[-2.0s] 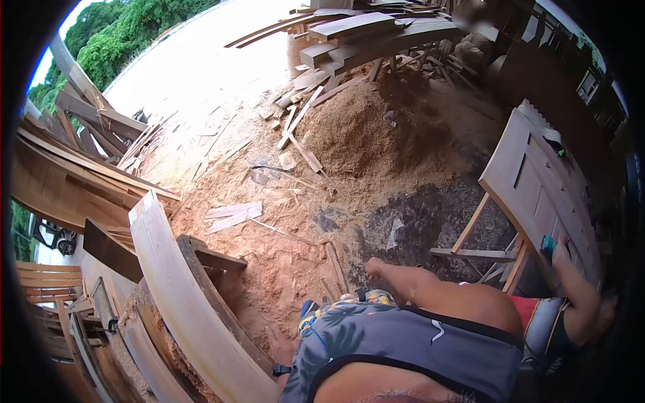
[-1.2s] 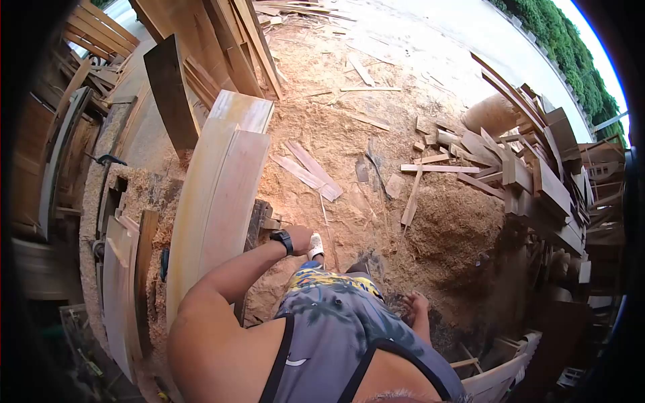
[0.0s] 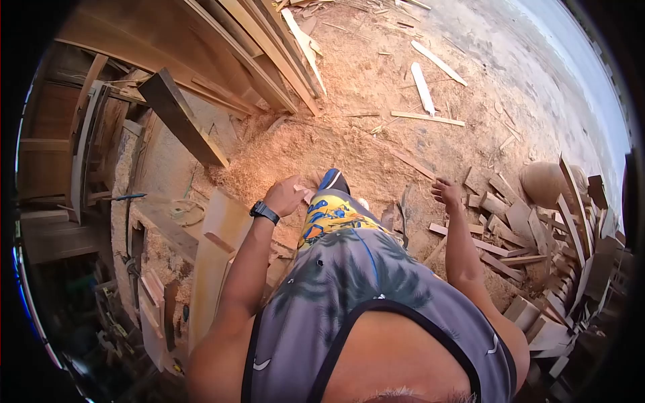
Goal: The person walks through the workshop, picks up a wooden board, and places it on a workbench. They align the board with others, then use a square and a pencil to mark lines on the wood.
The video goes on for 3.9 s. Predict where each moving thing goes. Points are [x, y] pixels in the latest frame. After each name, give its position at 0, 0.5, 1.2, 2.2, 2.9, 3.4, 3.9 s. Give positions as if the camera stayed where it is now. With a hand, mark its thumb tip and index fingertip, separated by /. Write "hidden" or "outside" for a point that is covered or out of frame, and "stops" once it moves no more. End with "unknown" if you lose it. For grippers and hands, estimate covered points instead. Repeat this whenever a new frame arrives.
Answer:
left hand: [308, 191]/[298, 178] [258, 50]/[239, 47] [276, 40]/[252, 47] [373, 184]/[372, 197] [372, 280]/[380, 280] [355, 335]/[356, 336] [330, 375]/[332, 373]
right hand: [438, 182]/[436, 178] [420, 193]/[418, 194] [409, 86]/[410, 87] [327, 196]/[328, 181] [352, 289]/[351, 281] [306, 366]/[304, 357] [274, 331]/[274, 328]

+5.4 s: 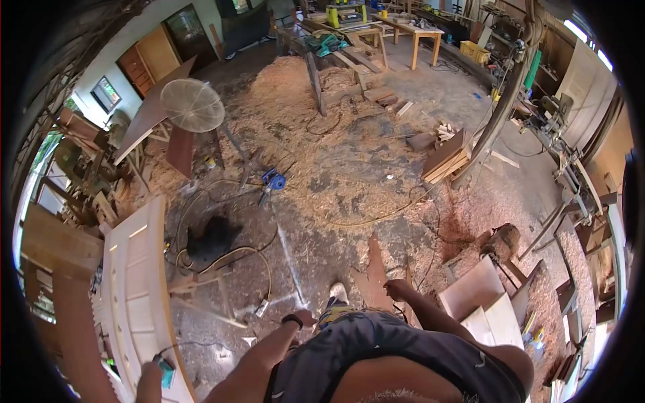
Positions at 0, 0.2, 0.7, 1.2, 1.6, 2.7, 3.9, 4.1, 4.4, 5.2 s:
left hand: [318, 320]/[311, 318] [321, 239]/[320, 229] outside outside outside [338, 32]/[329, 33] [334, 38]/[327, 40] [335, 36]/[326, 37] [343, 30]/[337, 26] [382, 24]/[379, 23]
right hand: [386, 290]/[384, 285] [409, 259]/[406, 256] [423, 193]/[423, 196] [419, 128]/[418, 131] [428, 129]/[426, 131] [441, 72]/[440, 75] [422, 62]/[422, 65] [422, 61]/[421, 64] [422, 63]/[421, 65] [428, 42]/[427, 44]

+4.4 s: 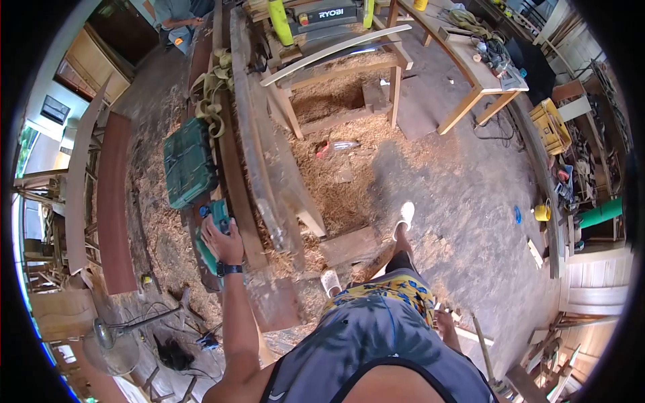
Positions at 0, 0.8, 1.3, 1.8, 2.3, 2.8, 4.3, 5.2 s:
long thin wooden strip: [336, 48] [336, 48] [336, 48] [349, 50] [367, 61] [399, 114] [426, 326] outside
left hand: [232, 221]/[210, 214] [407, 116]/[397, 101] [361, 54]/[353, 49] [340, 48]/[335, 44] [377, 51]/[375, 62] [442, 115]/[448, 133] [442, 351]/[447, 349] outside
right hand: [434, 314]/[431, 311] [503, 167]/[498, 167] [483, 188]/[481, 193] [498, 124]/[496, 129] [487, 109]/[486, 112] [443, 59]/[446, 62] [358, 280]/[362, 279] [264, 387]/[266, 386]

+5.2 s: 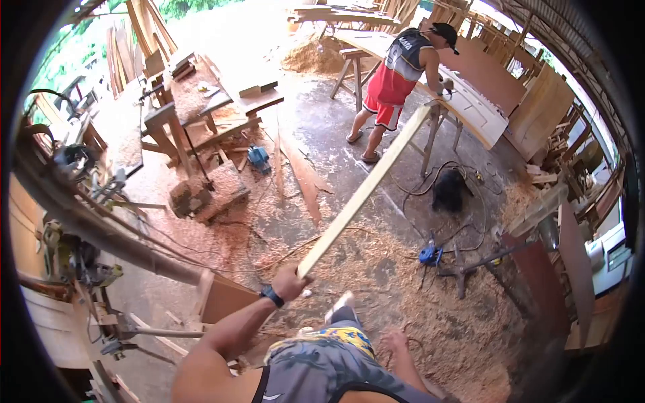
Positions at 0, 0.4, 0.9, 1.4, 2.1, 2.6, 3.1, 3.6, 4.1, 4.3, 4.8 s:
long thin wooden strip: [328, 240] [324, 190] [299, 127] [281, 90] [250, 75] [227, 75] [223, 69] stops
pencil: hidden hidden hidden hidden hidden hidden hidden [216, 34] [205, 37] [201, 39] [190, 43]
left hand: [315, 278]/[305, 277] [333, 205]/[326, 208] [315, 125]/[308, 130] [295, 71]/[289, 75] [267, 53]/[260, 53] [235, 52]/[229, 51] [224, 47]/[218, 46] [216, 45]/[210, 45] [198, 47]/[195, 49] [192, 51]/[191, 55] [194, 56]/[191, 60]
right hand: [388, 333]/[385, 333] [402, 286]/[403, 286] [378, 149]/[377, 151] [365, 125]/[365, 128] [323, 72]/[323, 74] [309, 65]/[308, 66] [270, 51]/[271, 53] [215, 35]/[214, 35] [189, 40]/[187, 43] [185, 44]/[184, 45] [191, 37]/[188, 44]

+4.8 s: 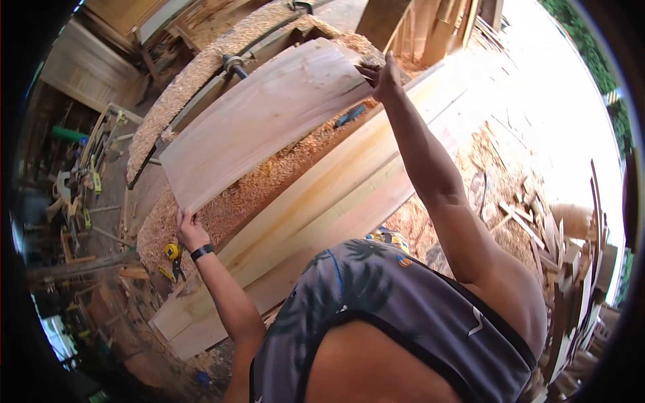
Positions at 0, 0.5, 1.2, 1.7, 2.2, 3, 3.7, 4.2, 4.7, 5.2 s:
short wide pale wooden board: [264, 119] [272, 136] [299, 223] [303, 232] [294, 208] [291, 194] [307, 204] [306, 203] [296, 196] [282, 178]
pencil: [367, 66] [381, 78] [391, 99] [397, 115] [391, 129] [406, 141] [418, 151] hidden hidden hidden
left hand: [187, 208]/[183, 201] [197, 242]/[190, 229] [173, 273]/[176, 249] [183, 281]/[177, 255] [197, 283]/[199, 267] [212, 251]/[216, 255] [241, 276]/[234, 279] [246, 277]/[235, 280] [194, 286]/[195, 278] [194, 228]/[194, 229]
right hand: [391, 51]/[360, 62] [415, 70]/[380, 71] [420, 107]/[382, 93] [432, 116]/[400, 105] [413, 122]/[395, 123] [378, 129]/[372, 136] [406, 161]/[408, 154] [386, 173]/[388, 160] [399, 120]/[396, 105] [358, 114]/[359, 102]

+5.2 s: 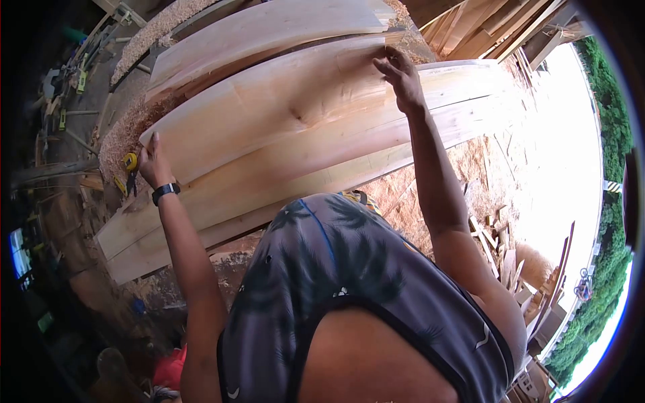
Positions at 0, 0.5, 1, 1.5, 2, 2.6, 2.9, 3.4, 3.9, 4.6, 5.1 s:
long thin wooden strip: [312, 183] [312, 183] [312, 183] [312, 183] [312, 183] [312, 183] [312, 183] [312, 183] [292, 200] [292, 127] [299, 124]
short wide pale wooden board: [267, 106] [285, 147] [285, 146] [283, 143] [284, 147] [277, 144] [272, 151] stops
pencil: hidden hidden [394, 96] [394, 95] [393, 94] [389, 96] [405, 117] [425, 145] hidden hidden hidden
left hand: [155, 134]/[156, 137] [191, 165]/[179, 171] [191, 165]/[175, 172] [191, 166]/[175, 172] [191, 166]/[175, 172] [192, 168]/[176, 174] [175, 215]/[164, 207] [176, 254]/[161, 236] [160, 260]/[148, 250] [171, 198]/[164, 189] [178, 195]/[176, 188]
right hand: [376, 61]/[381, 53] [370, 98]/[378, 87] [363, 109]/[383, 92] [364, 109]/[383, 93] [364, 108]/[381, 91] [362, 108]/[377, 90] [412, 125]/[419, 114] [404, 155]/[414, 137] [412, 153]/[424, 140] [435, 90]/[444, 87] [418, 99]/[433, 94]

